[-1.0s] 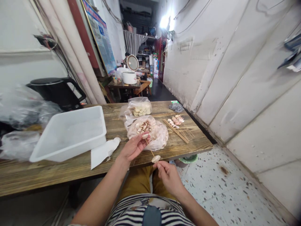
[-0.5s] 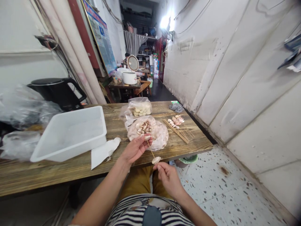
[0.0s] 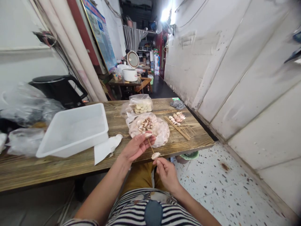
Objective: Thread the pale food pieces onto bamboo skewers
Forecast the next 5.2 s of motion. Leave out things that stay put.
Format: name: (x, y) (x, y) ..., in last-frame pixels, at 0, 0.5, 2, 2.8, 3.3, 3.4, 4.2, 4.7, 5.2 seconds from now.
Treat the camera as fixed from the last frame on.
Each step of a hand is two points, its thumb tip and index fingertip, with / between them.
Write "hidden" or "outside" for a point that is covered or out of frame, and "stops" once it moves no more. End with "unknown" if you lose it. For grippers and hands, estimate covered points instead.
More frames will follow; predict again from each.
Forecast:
bamboo skewer with pale food pieces: (154, 153) (152, 153) (167, 149) (157, 150) (155, 151) (155, 152) (155, 153) stops
pale food piece: (148, 135) (143, 134) (166, 143) (156, 146) (154, 147) (154, 147) (153, 150) stops
left hand: (147, 134)/(151, 133) (140, 133)/(145, 131) (148, 124)/(149, 125) (144, 132)/(144, 132) (145, 134)/(146, 136) (146, 135)/(148, 135) (143, 134)/(144, 134) stops
right hand: (157, 161)/(153, 166) (157, 163)/(152, 168) (169, 156)/(165, 160) (160, 158)/(156, 163) (159, 160)/(154, 164) (159, 159)/(155, 164) (159, 162)/(155, 165) stops

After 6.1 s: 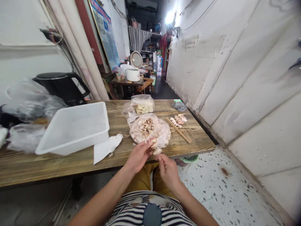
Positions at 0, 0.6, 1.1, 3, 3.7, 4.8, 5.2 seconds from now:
bamboo skewer with pale food pieces: (156, 149) (167, 150) (165, 151) (164, 152) (159, 153) stops
pale food piece: (155, 146) (166, 145) (164, 146) (163, 148) (158, 149) stops
pale food piece: (154, 141) (165, 142) (163, 143) (162, 144) (156, 145) stops
left hand: (152, 142)/(154, 138) (151, 127)/(152, 129) unknown
right hand: (161, 158)/(156, 161) (168, 157)/(164, 162) (167, 158)/(163, 163) (166, 160)/(162, 165) (162, 162)/(157, 166) (162, 164)/(157, 167) (161, 164)/(157, 169)

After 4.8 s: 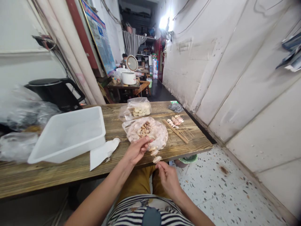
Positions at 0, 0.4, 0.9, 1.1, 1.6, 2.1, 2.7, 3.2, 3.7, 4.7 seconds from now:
bamboo skewer with pale food pieces: (156, 156) (155, 157) (155, 151) (156, 150) (156, 153) (155, 154) (154, 157) (164, 151) (164, 152) (159, 154)
pale food piece: (155, 153) (154, 153) (154, 148) (155, 147) (155, 150) (155, 152) (153, 156) (164, 150) (164, 151) (158, 152)
pale food piece: (153, 149) (152, 149) (153, 143) hidden hidden hidden (153, 151) (164, 146) (163, 147) (157, 149)
pale food piece: (150, 139) (151, 140) (152, 139) (153, 139) (153, 142) hidden hidden (163, 143) (163, 144) (156, 145)
left hand: (149, 139)/(148, 140) (150, 139)/(149, 140) (149, 140)/(152, 141) (153, 144)/(156, 145) (156, 146)/(159, 147) (155, 144)/(159, 147) (150, 143)/(155, 146) (146, 130)/(147, 127) (148, 127)/(148, 128) (149, 134)/(151, 134)
right hand: (159, 165)/(155, 169) (158, 166)/(155, 171) (159, 160)/(155, 164) (158, 159)/(154, 163) (158, 161)/(153, 166) (157, 163)/(152, 169) (155, 168)/(151, 175) (166, 160)/(162, 165) (166, 162)/(162, 166) (161, 162)/(157, 167)

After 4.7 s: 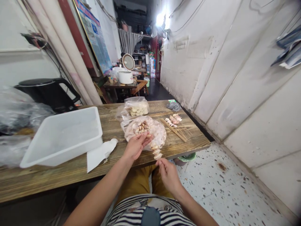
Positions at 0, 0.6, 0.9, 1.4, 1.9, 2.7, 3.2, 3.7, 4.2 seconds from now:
bamboo skewer with pale food pieces: (157, 153) (157, 154) (156, 155) (154, 156) (156, 154) (153, 156) (151, 157) stops
pale food piece: (157, 152) (157, 152) (155, 154) (154, 155) (155, 152) (153, 155) (151, 156) stops
pale food piece: (155, 148) (155, 149) (153, 149) (151, 151) (154, 149) (151, 150) (149, 152) stops
pale food piece: (154, 145) (154, 146) (152, 146) (150, 148) (152, 146) (149, 147) (147, 148) stops
pale food piece: (149, 136) (147, 133) (147, 135) (145, 138) (144, 136) (143, 137) (141, 138) (141, 140) (141, 136)
left hand: (147, 134)/(150, 134) (146, 137)/(146, 133) (146, 137)/(148, 133) (144, 134)/(146, 132) (144, 137)/(146, 133) (141, 137)/(139, 137) (140, 137)/(142, 135) (140, 137)/(143, 135) (140, 138)/(140, 138)
right hand: (160, 161)/(156, 167) (160, 162)/(157, 167) (159, 164)/(155, 170) (159, 165)/(155, 171) (159, 162)/(155, 168) (157, 165)/(153, 170) (156, 166)/(152, 172) stops

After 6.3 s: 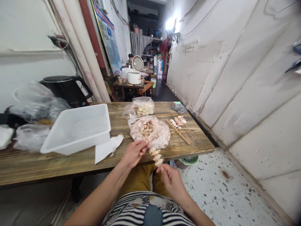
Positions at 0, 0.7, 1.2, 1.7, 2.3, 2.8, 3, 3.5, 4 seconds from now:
bamboo skewer with pale food pieces: (158, 158) (159, 150) (182, 131) (181, 126) (180, 121) hidden hidden hidden hidden
pale food piece: (157, 157) (159, 149) hidden hidden hidden hidden hidden hidden hidden
pale food piece: (155, 153) (158, 145) hidden hidden hidden hidden hidden hidden hidden
pale food piece: (153, 150) (157, 142) hidden hidden hidden hidden hidden hidden hidden
pale food piece: (149, 145) (155, 138) hidden hidden hidden hidden hidden hidden hidden
bundle of bamboo skewers: (178, 132) (178, 132) (178, 132) (178, 132) (173, 129) (174, 136) (175, 138) (176, 137) (179, 141)
left hand: (149, 141)/(148, 146) (145, 140)/(147, 141) (141, 144)/(140, 145) (146, 151)/(146, 152) (147, 155)/(148, 159) (167, 148)/(169, 147) (172, 140)/(173, 141) (172, 136)/(171, 138) (158, 121)/(156, 122)
right hand: (161, 167)/(157, 174) (163, 159)/(159, 163) (184, 139)/(181, 141) unknown

